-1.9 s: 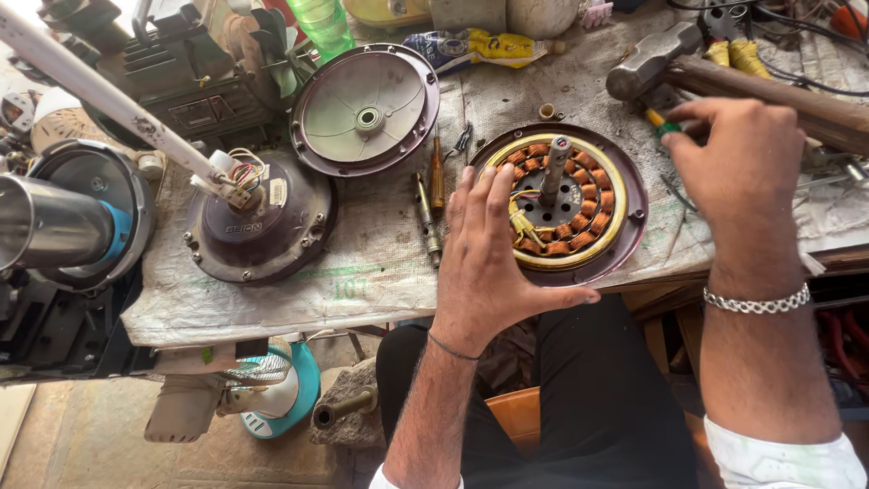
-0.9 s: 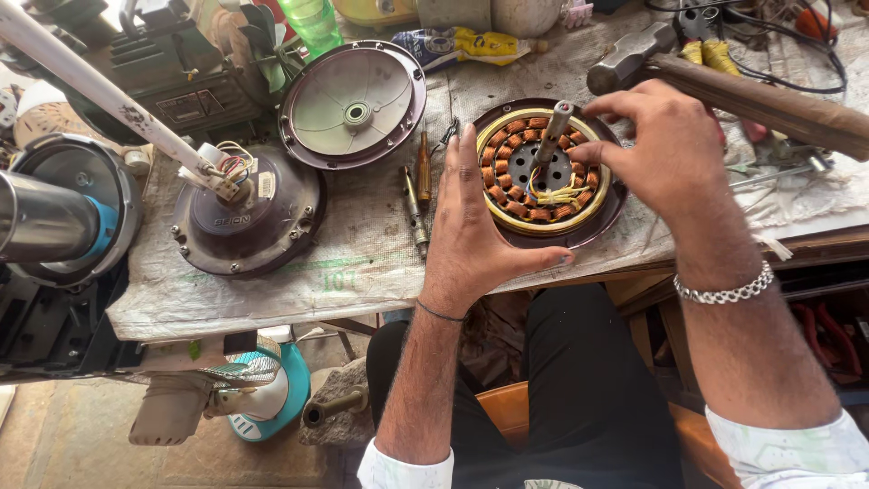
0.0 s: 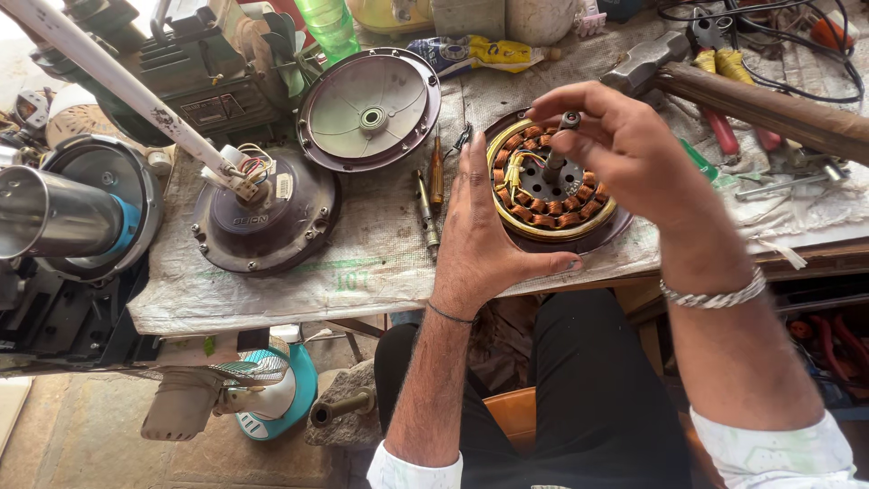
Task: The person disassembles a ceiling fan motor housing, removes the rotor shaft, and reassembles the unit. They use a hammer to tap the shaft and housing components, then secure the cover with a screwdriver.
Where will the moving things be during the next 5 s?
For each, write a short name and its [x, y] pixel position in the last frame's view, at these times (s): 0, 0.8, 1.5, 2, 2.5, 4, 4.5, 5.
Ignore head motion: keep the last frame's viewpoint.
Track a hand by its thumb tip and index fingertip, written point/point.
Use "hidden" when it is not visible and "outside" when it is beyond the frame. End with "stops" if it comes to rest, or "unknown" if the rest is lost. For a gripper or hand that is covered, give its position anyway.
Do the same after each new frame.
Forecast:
copper-wound stator with shaft: [553, 178] [553, 177] [553, 176] [556, 179] [553, 181] [555, 182] [571, 190] [577, 184]
wooden-handled hammer: [728, 94] [728, 94] [728, 94] [728, 94] [728, 94] [728, 94] [749, 105] [752, 67]
left hand: [580, 265]/[475, 133] [580, 268]/[471, 137] [578, 267]/[469, 136] [583, 269]/[475, 139] [581, 269]/[477, 138] [582, 269]/[475, 141] [573, 166]/[565, 100] [592, 145]/[584, 126]
right hand: [564, 143]/[549, 119] [562, 134]/[542, 124] [553, 134]/[534, 121] [539, 136]/[561, 86] [544, 129]/[572, 113] [547, 147]/[586, 128] [692, 116]/[733, 76] [688, 84]/[707, 67]

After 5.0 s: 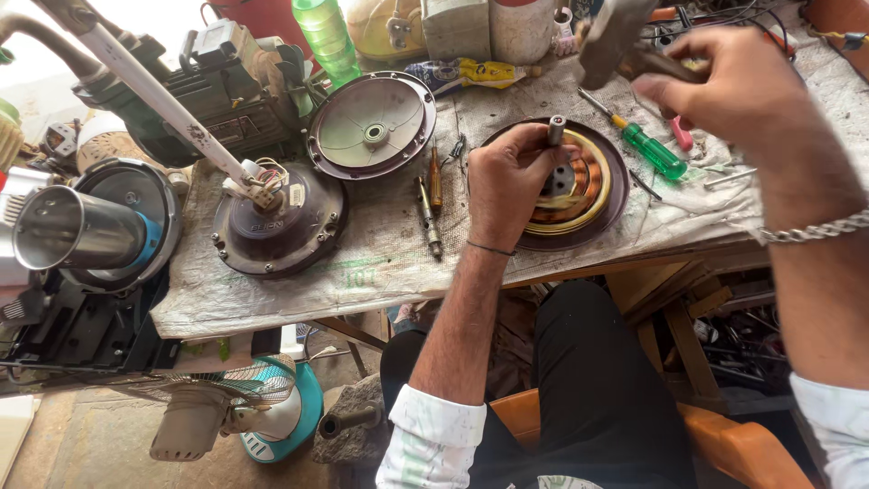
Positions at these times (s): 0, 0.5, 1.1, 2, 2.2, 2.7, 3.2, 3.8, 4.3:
wooden-handled hammer: [693, 75] [655, 89] [668, 57] [687, 7] [639, 54] [713, 96] [701, 65] [689, 101] [689, 101]
left hand: [566, 147]/[557, 131] [559, 138]/[549, 135] [563, 149]/[551, 150] [559, 148]/[551, 150] [565, 143]/[551, 138] [558, 139]/[560, 124] [572, 135]/[572, 112] [581, 224]/[485, 127] [580, 237]/[484, 129]
right hand: [644, 92]/[659, 78] [599, 108]/[628, 62] [670, 52]/[665, 41] [652, 86]/[658, 53] [637, 106]/[644, 77] [652, 98]/[670, 61] [652, 82]/[676, 45] [568, 143]/[545, 122] [529, 149]/[556, 137]

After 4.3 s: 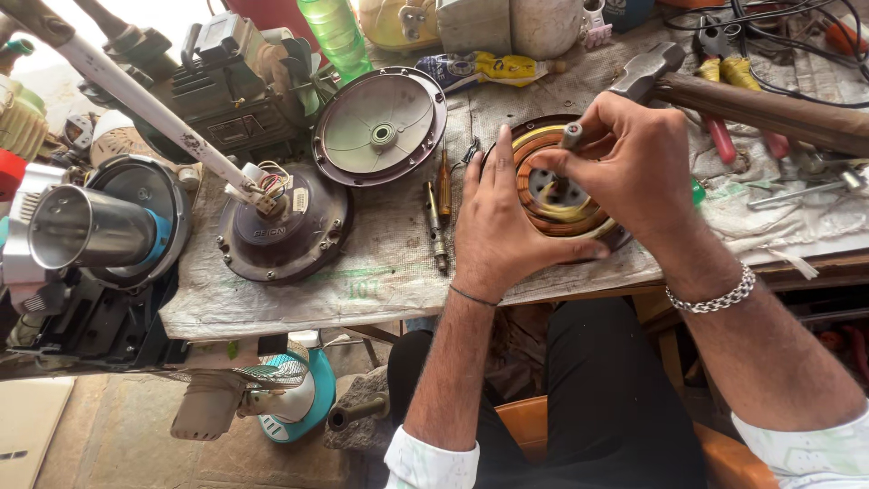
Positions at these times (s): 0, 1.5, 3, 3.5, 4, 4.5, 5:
maroon lower motor housing with yellow ring: [558, 192] [560, 194] [569, 257] stops
maroon domed motor cover: [379, 126] [379, 126] [378, 134] [398, 71] [580, 128] [568, 150] [581, 156]
left hand: [598, 254]/[496, 134] [597, 254]/[496, 136] [421, 179]/[405, 151] [390, 134]/[374, 104] [486, 138]/[499, 98] [490, 141]/[512, 125] [500, 149]/[524, 138]
right hand: [545, 157]/[575, 143] [558, 156]/[542, 142] [652, 169]/[645, 151] [648, 153]/[657, 116] [654, 111]/[639, 56] [639, 118]/[607, 105] [651, 130]/[626, 98]

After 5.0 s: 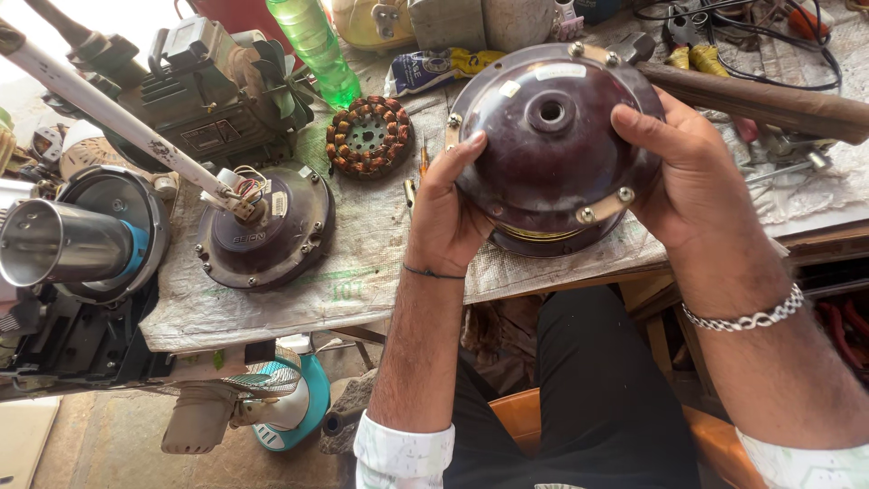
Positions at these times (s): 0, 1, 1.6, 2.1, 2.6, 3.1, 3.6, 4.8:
maroon domed motor cover: [554, 137] [548, 171] [545, 175] [544, 174] [545, 175] [543, 179] [537, 181] [533, 185]
left hand: [476, 135]/[501, 124] [483, 155]/[458, 153] [501, 150]/[462, 137] [499, 146]/[456, 133] [562, 188]/[500, 106] [564, 194]/[492, 119] [568, 193]/[495, 115] [566, 211]/[503, 118]
right hand: [622, 109]/[600, 79] [603, 165]/[626, 123] [604, 179]/[634, 139] [600, 180]/[634, 138] [600, 179]/[634, 140] [596, 171]/[620, 129] [597, 167]/[611, 125] [598, 168]/[616, 133]

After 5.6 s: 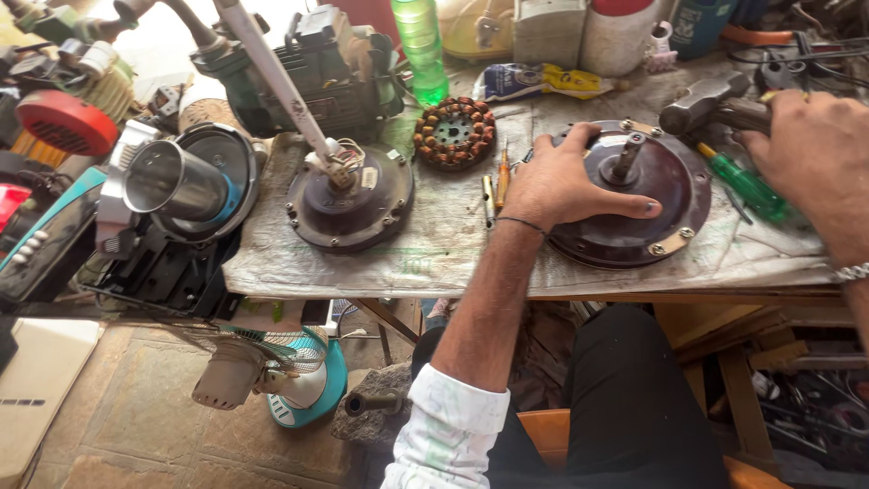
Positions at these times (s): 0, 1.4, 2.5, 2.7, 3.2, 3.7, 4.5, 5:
wooden-handled hammer: [774, 122] [722, 131] [720, 141] [719, 143] [740, 132] [776, 85] [738, 82] [719, 80]
right hand: [749, 142]/[792, 127] [705, 160]/[708, 114] [737, 97]/[739, 53] [683, 153]/[681, 103] [717, 163]/[716, 116] [734, 104]/[740, 49] [709, 128]/[719, 75] [707, 145]/[704, 100]

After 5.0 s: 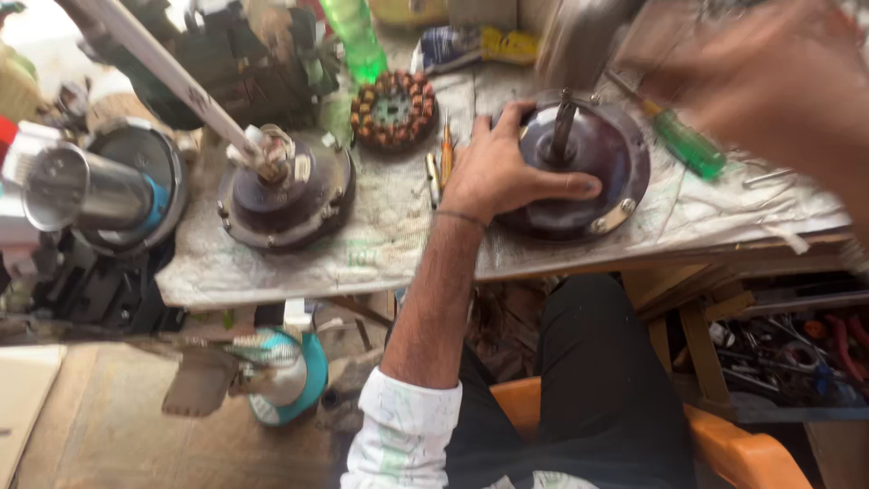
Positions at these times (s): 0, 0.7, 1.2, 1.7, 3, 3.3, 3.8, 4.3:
maroon domed motor cover: [563, 164] [554, 182] [565, 171] [576, 167] [564, 182] [561, 181] [565, 170] [546, 140]
wooden-handled hammer: [645, 48] hidden hidden [649, 53] [729, 104] [718, 107] stops
left hand: [600, 196]/[533, 101] [603, 203]/[533, 107] [589, 203]/[529, 114] [592, 205]/[536, 110] [591, 208]/[533, 125] [595, 200]/[520, 125] [597, 162]/[512, 132] [552, 104]/[499, 136]
right hand: [641, 115]/[636, 69] [673, 30]/[661, 18] [644, 115]/[636, 66] [631, 143]/[627, 91] [684, 108]/[682, 74] [655, 170]/[670, 144] [629, 128]/[624, 114] [640, 93]/[620, 99]

